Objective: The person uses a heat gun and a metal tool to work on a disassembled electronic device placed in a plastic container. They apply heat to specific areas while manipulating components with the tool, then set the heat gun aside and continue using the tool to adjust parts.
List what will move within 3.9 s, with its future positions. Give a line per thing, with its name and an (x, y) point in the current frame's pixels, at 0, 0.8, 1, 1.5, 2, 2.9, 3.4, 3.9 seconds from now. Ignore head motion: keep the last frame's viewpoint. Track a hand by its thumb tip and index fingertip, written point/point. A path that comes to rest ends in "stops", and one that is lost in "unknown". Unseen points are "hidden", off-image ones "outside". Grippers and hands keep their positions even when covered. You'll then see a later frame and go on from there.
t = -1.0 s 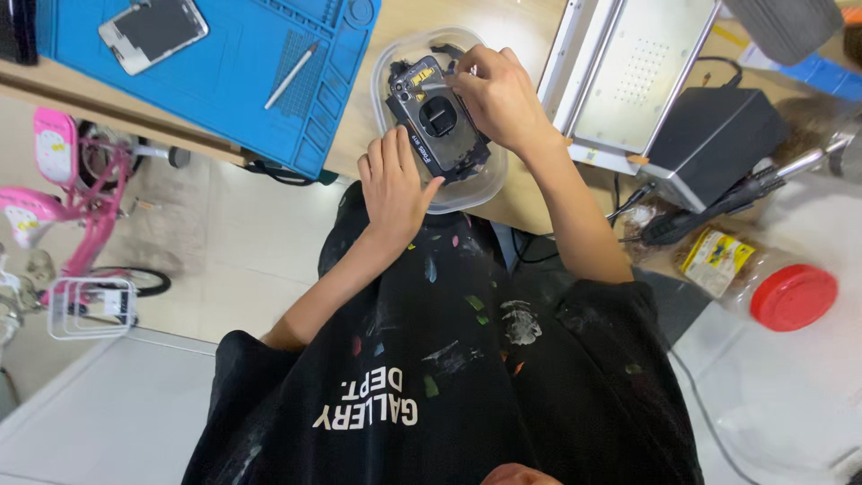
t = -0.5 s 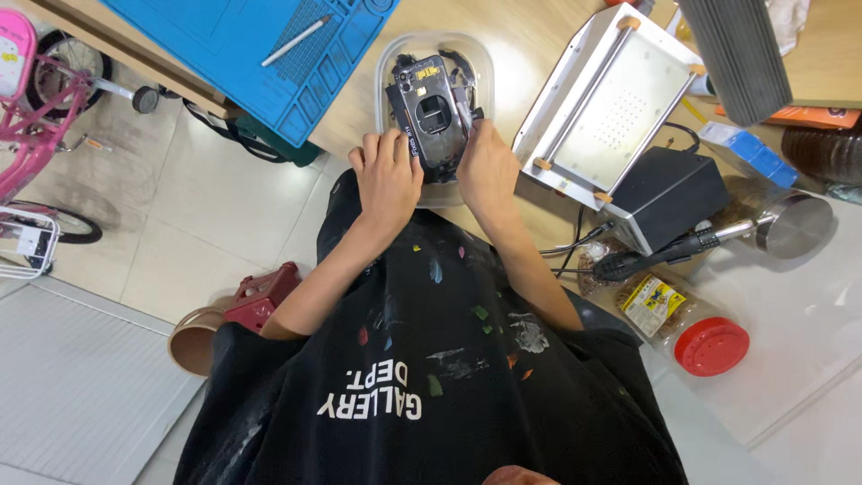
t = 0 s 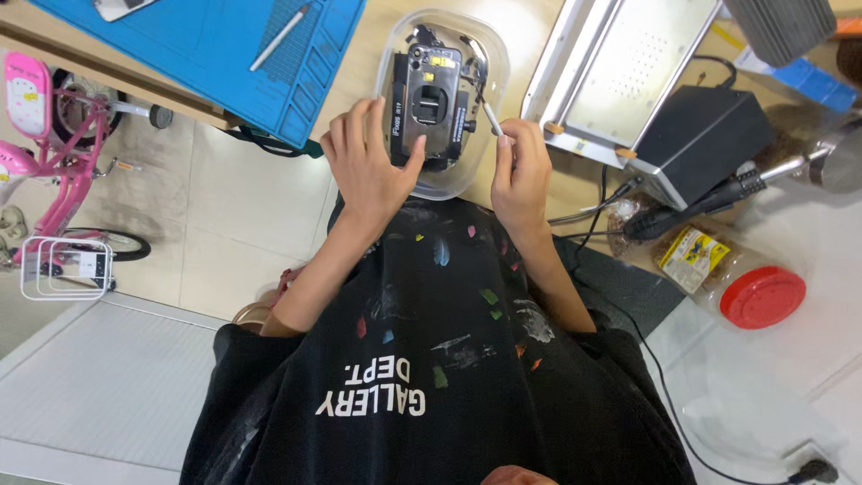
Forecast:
phone in black repair clamp: (430, 104) (419, 88) (414, 88) (412, 94) (401, 94) (423, 95) (426, 81) (453, 68)
slim metal craft knife: (493, 120) (514, 133) (514, 136) (516, 132) (518, 132) (513, 130) (508, 133) (518, 124)
clear plastic container: (439, 106) (459, 113) (468, 103) stops
left hand: (424, 140)/(384, 97) (439, 129)/(383, 50) (429, 127)/(363, 34) (422, 137)/(366, 47) (410, 146)/(337, 63) (427, 148)/(382, 76) (439, 130)/(388, 46) (284, 244)/(235, 148)
right hand: (509, 136)/(503, 132) (524, 152)/(522, 147) (523, 153)/(521, 148) (525, 148)/(524, 141) (527, 148)/(526, 142) (523, 146)/(521, 139) (518, 147)/(516, 142) (510, 131)/(523, 131)

